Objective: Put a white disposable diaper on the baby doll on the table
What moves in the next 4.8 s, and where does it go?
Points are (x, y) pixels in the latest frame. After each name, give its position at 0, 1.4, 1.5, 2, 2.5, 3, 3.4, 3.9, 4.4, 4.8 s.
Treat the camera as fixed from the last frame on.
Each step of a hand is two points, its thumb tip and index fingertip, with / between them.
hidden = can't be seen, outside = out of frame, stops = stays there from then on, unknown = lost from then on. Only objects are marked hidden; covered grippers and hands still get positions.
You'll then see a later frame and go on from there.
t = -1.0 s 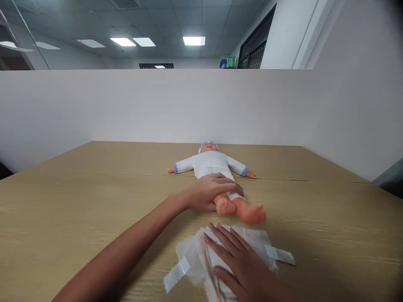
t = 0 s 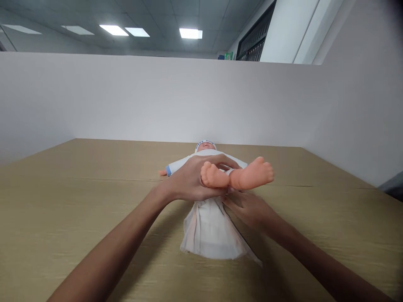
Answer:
baby doll in white outfit: (214, 168) (210, 185) (210, 186) (211, 202) stops
white disposable diaper: (211, 228) (212, 225) (212, 225) (212, 227) (218, 194) (211, 189) (211, 201) (213, 208) (214, 209) (211, 212)
left hand: (228, 191)/(240, 174) (172, 240)/(199, 231) (175, 239)/(199, 231) (201, 260)/(201, 233) (203, 181)/(201, 183) (203, 170)/(202, 174) (193, 172)/(190, 171) (242, 196)/(234, 187) (241, 204)/(233, 186) (236, 207)/(233, 176)
right hand: (226, 198)/(223, 191) (253, 238)/(234, 231) (254, 238)/(235, 231) (238, 258)/(227, 226) (234, 184)/(229, 189) (222, 171)/(217, 175) (242, 185)/(242, 187) (245, 201)/(251, 203) (248, 193)/(252, 203) (226, 185)/(224, 187)

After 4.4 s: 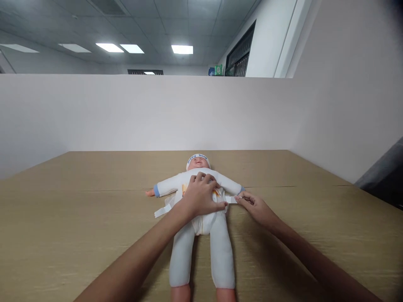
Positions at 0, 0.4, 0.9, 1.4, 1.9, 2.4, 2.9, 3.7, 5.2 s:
left hand: (228, 207)/(221, 191) (223, 210)/(220, 181) (178, 198)/(181, 190) (164, 202)/(159, 211) (185, 183)/(187, 194) (182, 186)/(180, 191) (193, 247)/(193, 245) (197, 232)/(196, 232) (193, 222)/(191, 225)
right hand: (234, 196)/(239, 206) (213, 189)/(213, 191) (223, 210)/(214, 191) (182, 196)/(191, 195) (184, 193)/(191, 198) (200, 186)/(199, 187) (216, 245)/(219, 249) (210, 242)/(207, 236) (214, 224)/(218, 232)

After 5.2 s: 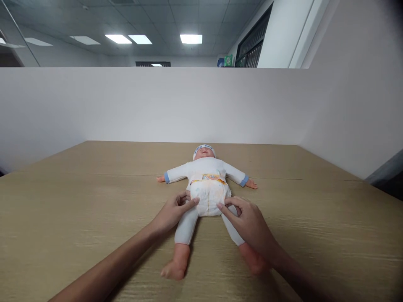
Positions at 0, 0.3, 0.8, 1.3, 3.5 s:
baby doll in white outfit: (207, 190) (207, 190) (207, 190) (209, 190) outside
left hand: (201, 199)/(198, 204) (201, 200)/(196, 204) (181, 187)/(185, 183) (185, 176)/(183, 167) outside
right hand: (219, 203)/(222, 210) (219, 204)/(222, 211) (235, 193)/(235, 186) (228, 176)/(228, 169) outside

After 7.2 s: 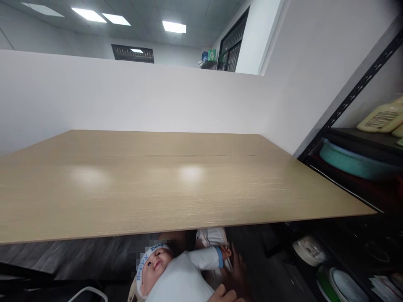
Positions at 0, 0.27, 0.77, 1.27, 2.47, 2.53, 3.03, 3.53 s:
baby doll in white outfit: (181, 279) (177, 276) (144, 284) (199, 239) (191, 187) (191, 185) (191, 164) (191, 161)
right hand: (220, 264)/(222, 242) (217, 279)/(208, 247) (172, 294)/(167, 270) (229, 224)/(221, 207) (215, 176)/(214, 173) (215, 173)/(213, 170) (209, 155)/(211, 152) (213, 155)/(216, 149)

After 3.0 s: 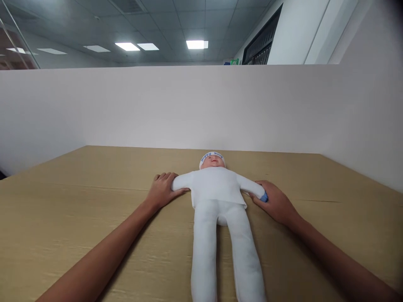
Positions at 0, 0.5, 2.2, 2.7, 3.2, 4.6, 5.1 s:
baby doll in white outfit: (219, 204) (218, 196) (225, 212) (225, 212) (225, 212) (222, 173) (221, 178)
white disposable diaper: hidden hidden hidden hidden outside (226, 264) (224, 256)
left hand: (187, 190)/(178, 180) (178, 186)/(175, 177) unknown
right hand: (253, 195)/(253, 188) (256, 192)/(260, 180) unknown

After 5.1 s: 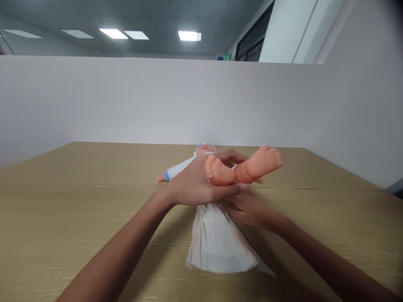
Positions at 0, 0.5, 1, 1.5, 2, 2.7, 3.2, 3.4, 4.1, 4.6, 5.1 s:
baby doll in white outfit: (217, 169) (218, 188) (213, 189) (213, 189) (215, 218) stops
white disposable diaper: (219, 242) (218, 234) (218, 234) (218, 234) (216, 221) (210, 191) (211, 212) (214, 214) (212, 225) (212, 223) (211, 219)
left hand: (252, 192)/(254, 172) (232, 260)/(243, 227) (175, 260)/(207, 240) (190, 249)/(208, 246) (206, 237)/(205, 240) (203, 170)/(204, 173) (190, 180)/(188, 179) (225, 194)/(222, 190) (238, 214)/(235, 198) (232, 202)/(229, 181) (176, 217)/(168, 216)

